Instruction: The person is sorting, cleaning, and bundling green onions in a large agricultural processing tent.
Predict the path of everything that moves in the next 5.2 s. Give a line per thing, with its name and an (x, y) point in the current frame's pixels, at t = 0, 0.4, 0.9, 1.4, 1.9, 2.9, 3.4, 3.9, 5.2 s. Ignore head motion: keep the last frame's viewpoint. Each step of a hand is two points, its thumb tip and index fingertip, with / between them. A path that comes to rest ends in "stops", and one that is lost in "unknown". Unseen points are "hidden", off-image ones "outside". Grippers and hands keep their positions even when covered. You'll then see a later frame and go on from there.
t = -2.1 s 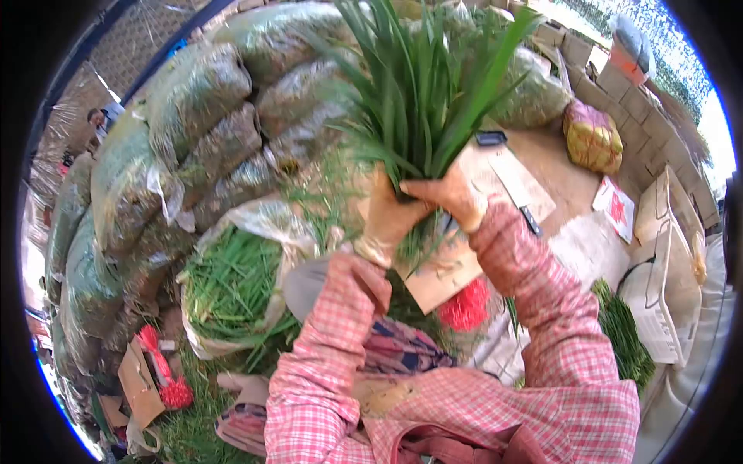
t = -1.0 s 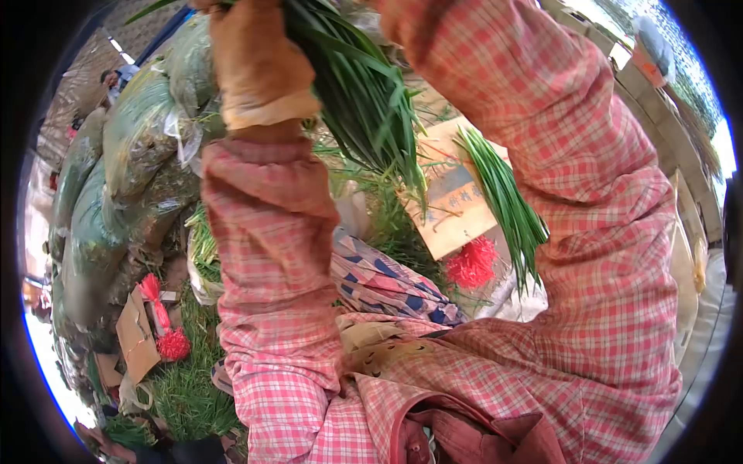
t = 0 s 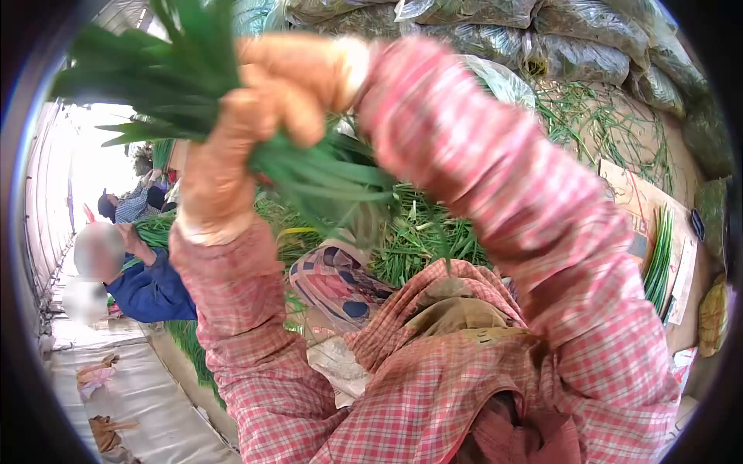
bunch of green onions: (296, 168) (325, 281) (347, 273) (341, 286) (338, 289) (345, 290) (342, 279) (359, 284) (345, 289)
left hand: (225, 100)/(255, 130) (187, 195)/(201, 201) (255, 286)/(258, 285) (284, 336)/(271, 334) (266, 354)/(272, 342) (273, 359)/(281, 342) (291, 344)/(299, 331) (304, 358)/(311, 345) (292, 354)/(287, 347)
right hand: (216, 28)/(228, 94) (440, 319)/(385, 297) (470, 230)/(461, 227) (407, 246)/(408, 209) (381, 238)/(382, 230) (362, 230)/(369, 217) (365, 246)/(362, 242) (455, 142)/(457, 136) (476, 132)/(473, 139)

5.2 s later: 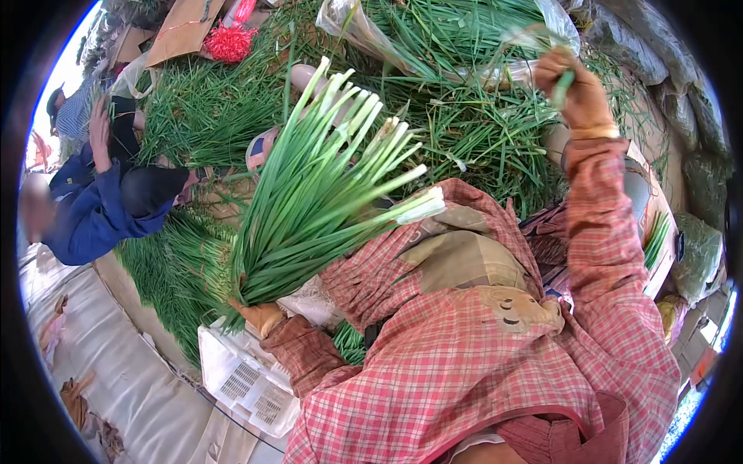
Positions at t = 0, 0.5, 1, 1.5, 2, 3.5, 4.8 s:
left hand: (240, 286)/(233, 276) (260, 290)/(263, 277) (295, 281)/(278, 273) (279, 282)/(278, 271) (292, 275)/(280, 263) (296, 279)/(288, 267) (223, 303)/(229, 293)
right hand: (571, 52)/(562, 57) (422, 192)/(417, 190) (525, 110)/(529, 77) (479, 143)/(480, 135) (405, 201)/(402, 192) (479, 147)/(477, 158) (578, 109)/(575, 121)

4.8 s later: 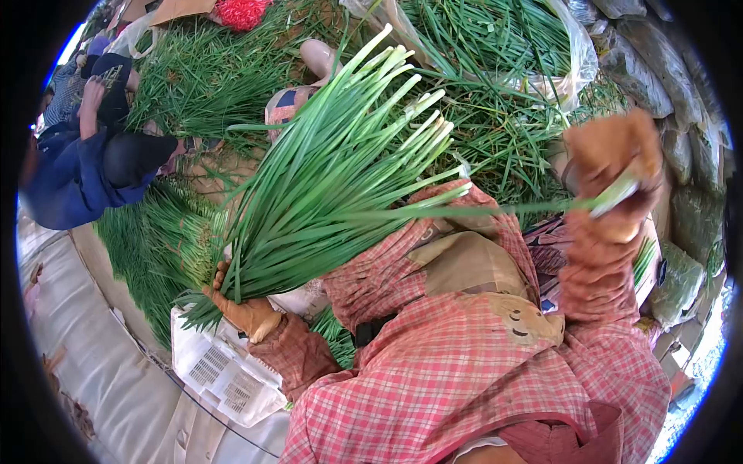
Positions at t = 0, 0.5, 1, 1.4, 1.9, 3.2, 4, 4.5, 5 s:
bunch of green onions: (319, 186) (319, 188) (327, 183) (321, 187) (330, 185) (321, 193) (318, 203) (325, 201) (272, 226)
left hand: (206, 289)/(213, 278) (202, 284)/(216, 280) (209, 277)/(217, 259) (201, 280)/(212, 260) (205, 274)/(214, 255) (222, 280)/(222, 268) (206, 294)/(218, 281) (204, 295)/(215, 279) (97, 318)/(134, 324)
right hand: (634, 146)/(625, 154) (381, 189)/(383, 175) (543, 117)/(545, 111) (393, 104)/(391, 91) (497, 90)/(497, 73) (471, 134)/(470, 105) (450, 187)/(452, 169) (677, 202)/(671, 209) (438, 250)/(402, 271)

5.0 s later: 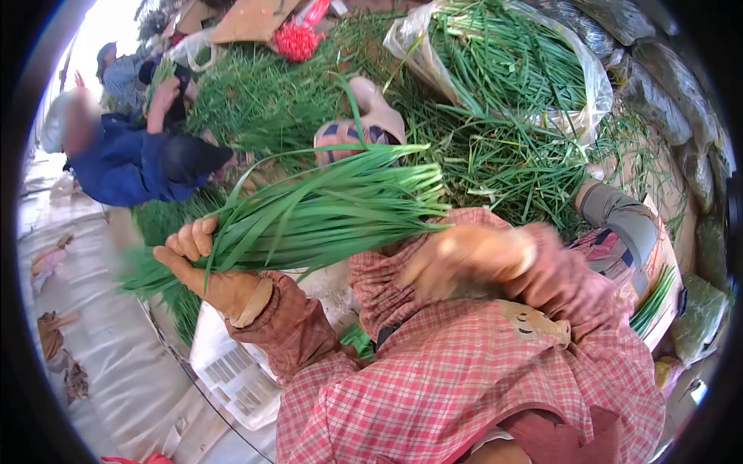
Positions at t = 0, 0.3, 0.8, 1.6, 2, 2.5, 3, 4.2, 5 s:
bunch of green onions: (319, 211) (348, 157) (544, 98) (493, 194) (541, 232) (475, 101) (441, 45) (649, 301) (649, 289)
left hand: (155, 250)/(186, 264) outside/(266, 421) (564, 298)/(567, 296) (517, 141)/(514, 101) (563, 157)/(573, 136) (288, 80)/(304, 74) (235, 56)/(233, 48) (639, 270)/(661, 248) (627, 263)/(638, 260)
right hand: (442, 232)/(417, 259) (494, 113)/(375, 124) (613, 164)/(557, 127) (509, 266)/(536, 202) (616, 130)/(565, 55) unknown

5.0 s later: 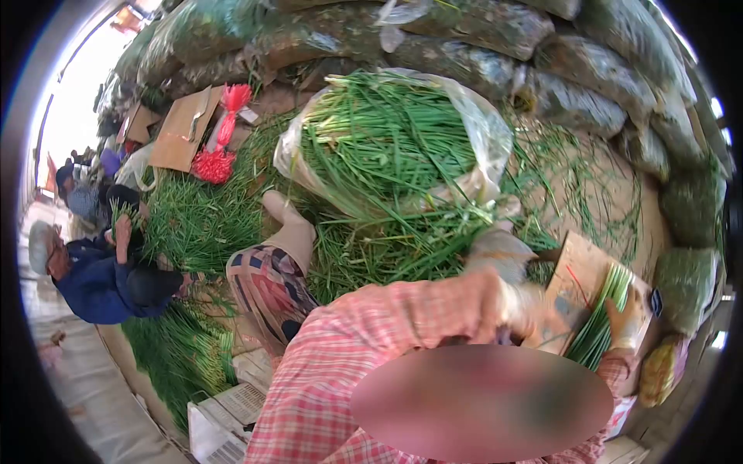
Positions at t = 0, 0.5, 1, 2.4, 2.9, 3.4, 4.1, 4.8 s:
bunch of green onions: (600, 319) hidden hidden (590, 341) stops
bunch of green onions: hidden (358, 118) (350, 126) (389, 183) (438, 192) (518, 191) (271, 257) (228, 332)
left hand: (525, 340)/(546, 327) (330, 151)/(330, 150) (331, 161)/(332, 156) (368, 243)/(407, 230) (417, 281)/(400, 243) (325, 189)/(330, 149) (194, 160)/(225, 143) (174, 272)/(221, 268)
right hand: (608, 301)/(630, 284) (341, 132)/(322, 97) (333, 152)/(316, 124) (457, 204)/(458, 199) (419, 226)/(412, 225) (479, 295)/(447, 256) (358, 327)/(335, 304) (267, 321)/(247, 206)

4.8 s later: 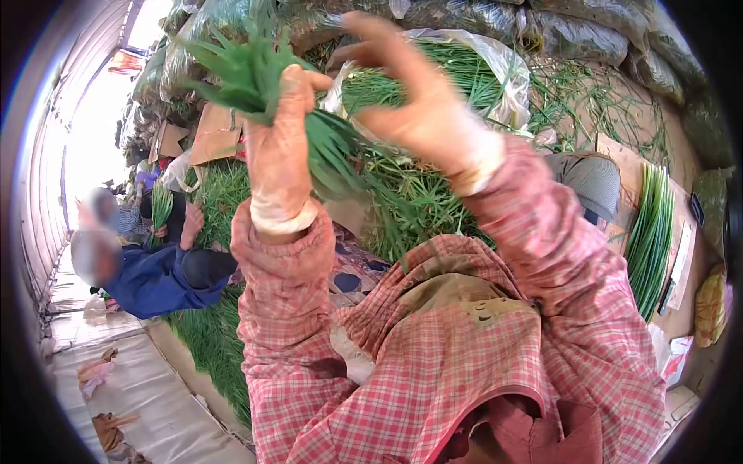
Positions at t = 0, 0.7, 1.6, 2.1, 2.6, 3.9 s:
bunch of green onions: (319, 145) (283, 254) (325, 249) (350, 269) (348, 265) (338, 259)
left hand: (290, 70)/(319, 89) (137, 277)/(162, 301) (165, 214)/(187, 204) (231, 298)/(229, 297) (262, 312)/(261, 313) (271, 325)/(281, 328)
right hand: (357, 123)/(350, 29) (388, 195)/(387, 188) (348, 239)/(323, 236) (444, 235)/(435, 230) (454, 211)/(437, 165) (406, 155)/(406, 163)

